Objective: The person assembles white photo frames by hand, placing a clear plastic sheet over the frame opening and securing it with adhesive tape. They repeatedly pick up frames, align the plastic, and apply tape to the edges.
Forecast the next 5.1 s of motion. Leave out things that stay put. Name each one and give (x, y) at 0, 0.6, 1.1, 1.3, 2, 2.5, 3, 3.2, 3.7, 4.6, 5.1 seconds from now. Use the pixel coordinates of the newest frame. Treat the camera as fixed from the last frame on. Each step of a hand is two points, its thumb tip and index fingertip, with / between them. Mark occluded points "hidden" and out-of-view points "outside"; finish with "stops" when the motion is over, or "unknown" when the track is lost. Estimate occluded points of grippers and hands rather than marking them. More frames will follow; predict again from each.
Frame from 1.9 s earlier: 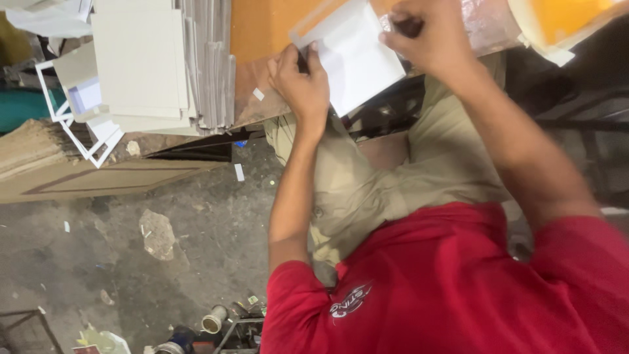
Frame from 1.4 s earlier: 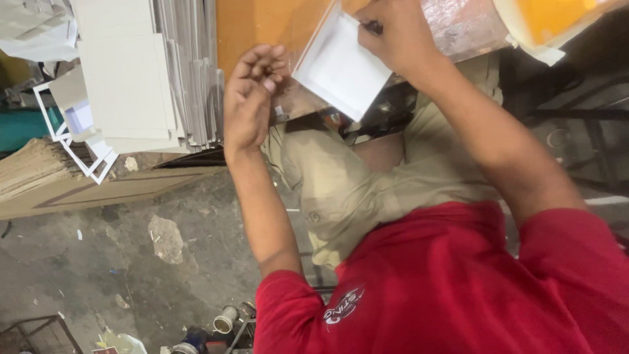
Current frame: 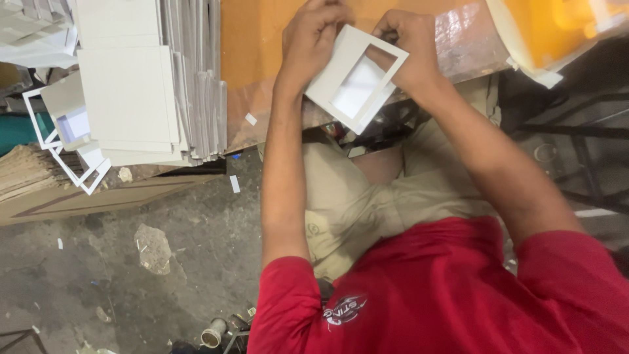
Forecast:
white cardboard window frame: (356, 79) (331, 52) (320, 40) (315, 41) (324, 33) stops
left hand: (329, 24)/(345, 18) (308, 16)/outside (314, 14)/outside (307, 12)/outside outside/(275, 4) outside (283, 4)/outside outside (284, 2)/(282, 2) outside outside
right hand: (368, 43)/(379, 38) outside (366, 1)/(366, 2) outside/(359, 4) (352, 0)/outside (370, 7)/(371, 0) outside outside outside (622, 26)/outside (570, 38)/outside

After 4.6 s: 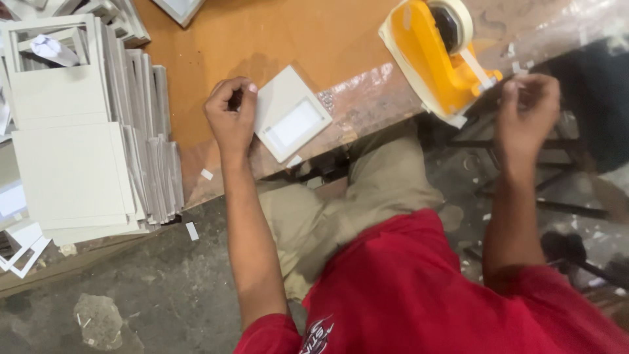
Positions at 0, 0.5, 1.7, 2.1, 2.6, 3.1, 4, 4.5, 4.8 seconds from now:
white cardboard window frame: (290, 114) (290, 114) (290, 114) (290, 114) (290, 114) (286, 106) (285, 104) stops
short adhesive tape strip: hidden (530, 72) (557, 56) (550, 65) (460, 121) (368, 78) (336, 57) (333, 61) (330, 66)
short adhesive tape strip: hidden hidden (492, 78) (505, 89) (419, 109) (337, 128) (312, 121) stops
left hand: (252, 89)/(250, 89) (254, 88)/(251, 83) (252, 82)/(245, 73) (246, 81)/(240, 71) (274, 111)/(270, 104) (315, 137)/(306, 131) (311, 137)/(304, 132) (314, 138)/(306, 123) (313, 132)/(310, 123)
right hand: (504, 91)/(516, 88) (473, 100)/(535, 77) (503, 88)/(550, 66) (512, 97)/(555, 72) (419, 151)/(470, 126) (342, 133)/(372, 86) (318, 120)/(342, 62) (317, 121)/(340, 66) (321, 121)/(336, 68)

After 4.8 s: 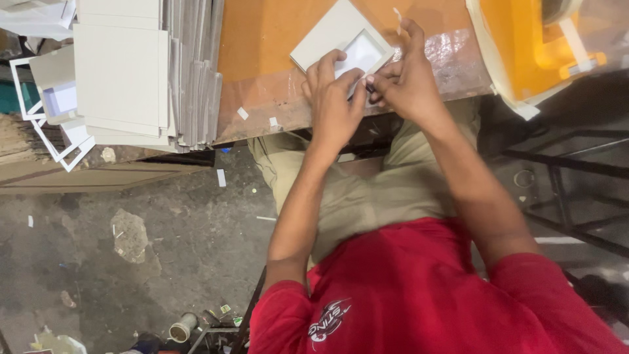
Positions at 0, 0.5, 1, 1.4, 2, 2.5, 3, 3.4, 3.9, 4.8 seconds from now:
white cardboard window frame: (342, 47) (344, 45) (350, 52) (355, 55) (353, 85) (355, 116) (366, 94) (326, 76) (325, 69) (321, 63)
short adhesive tape strip: (398, 17) (400, 30) (408, 44) (414, 56) (425, 76) (438, 119) (427, 63) (416, 69) (364, 71) (354, 75)
short adhesive tape strip: (368, 77) (370, 79) (368, 77) (371, 78) (378, 116) (377, 154) hidden hidden hidden hidden
left hand: (362, 86)/(361, 75) (364, 83)/(360, 78) (362, 87)/(346, 32) (360, 94)/(343, 36) (370, 133)/(304, 60) (376, 173)/(305, 104) (371, 152)/(318, 69) (307, 133)/(315, 48) (276, 88)/(284, 59) (352, 95)/(343, 90)
right hand: (372, 78)/(404, 21) (376, 77)/(401, 29) (374, 74)/(409, 30) (380, 76)/(416, 44) (388, 116)/(431, 81) (382, 151)/(427, 111) (411, 86)/(431, 64) (416, 75)/(425, 65) (371, 76)/(388, 30) (360, 79)/(383, 33)

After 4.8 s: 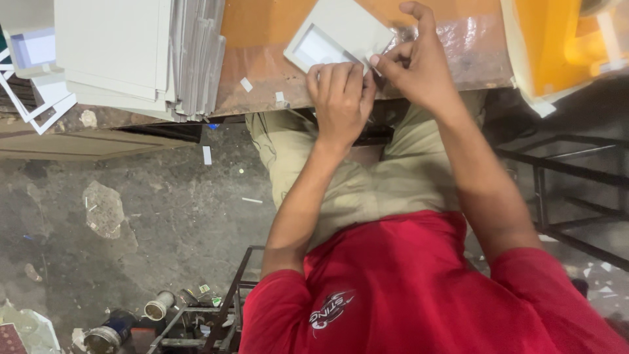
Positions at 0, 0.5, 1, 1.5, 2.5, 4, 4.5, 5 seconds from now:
white cardboard window frame: (339, 37) (338, 43) (338, 43) (338, 44) (354, 42) (385, 92) (399, 114) (360, 57)
short adhesive tape strip: (370, 55) (368, 57) (367, 58) (363, 56) (367, 55) (408, 137) (394, 146) hidden
left hand: (370, 75)/(361, 69) (368, 75)/(361, 69) (369, 77)/(363, 70) (368, 76)/(363, 71) (363, 74)/(327, 15) (389, 136)/(356, 88) (399, 173)/(364, 75) (328, 85)/(355, 36)
right hand: (377, 60)/(405, 12) (377, 59)/(412, 10) (375, 60)/(397, 36) (370, 58)/(393, 27) (375, 61)/(391, 40) (413, 135)/(453, 97) (426, 93)/(445, 83) outside

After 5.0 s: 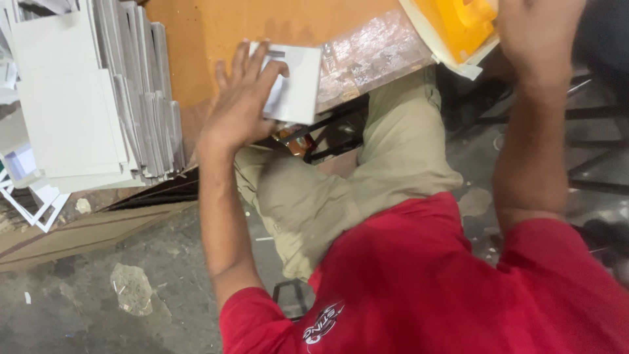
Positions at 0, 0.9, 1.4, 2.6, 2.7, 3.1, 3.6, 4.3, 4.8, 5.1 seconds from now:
white cardboard window frame: (285, 83) (284, 65) (284, 67) (284, 44) (281, 48) (276, 52) (281, 53) (285, 54) stops
short adhesive tape strip: hidden hidden (503, 48) (340, 84) (327, 82) (304, 72) (302, 69) (303, 72) (297, 70) hidden
left hand: (268, 115)/(273, 67) (261, 73)/(243, 68) (258, 78)/(244, 72) (310, 77)/(236, 35) (308, 79)/(236, 36) (310, 76)/(233, 41) (311, 79)/(242, 41) (312, 82)/(256, 43) (314, 79)/(262, 43) (316, 86)/(261, 44)
right hand: outside (526, 24)/(538, 15) (517, 38)/(547, 17) (348, 92)/(356, 59) (335, 87)/(341, 50) (312, 69)/(320, 26) (310, 67)/(320, 27) (309, 70)/(325, 20) (302, 73)/(325, 25) (301, 73)/(324, 20)

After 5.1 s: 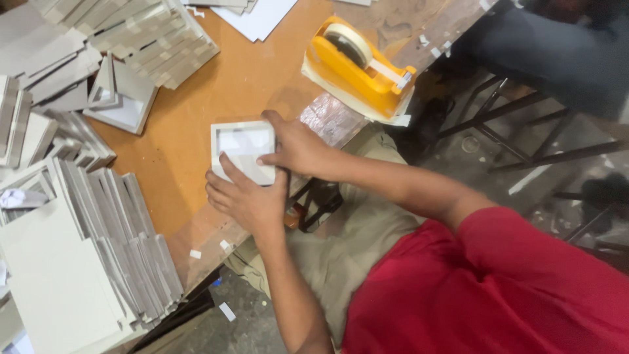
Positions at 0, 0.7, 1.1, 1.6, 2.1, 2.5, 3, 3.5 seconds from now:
left hand: (278, 167)/(219, 153) (274, 161)/(216, 156) (273, 161)/(218, 158) (272, 163)/(216, 156) (273, 163)/(215, 154) (273, 162)/(215, 154) (272, 167)/(203, 173) (278, 174)/(209, 174)
right hand: (262, 163)/(265, 114) (271, 160)/(271, 121) (266, 158)/(274, 151) (266, 160)/(274, 153) (265, 157)/(273, 150) (267, 156)/(273, 148) (269, 163)/(268, 157) (274, 166)/(272, 155)

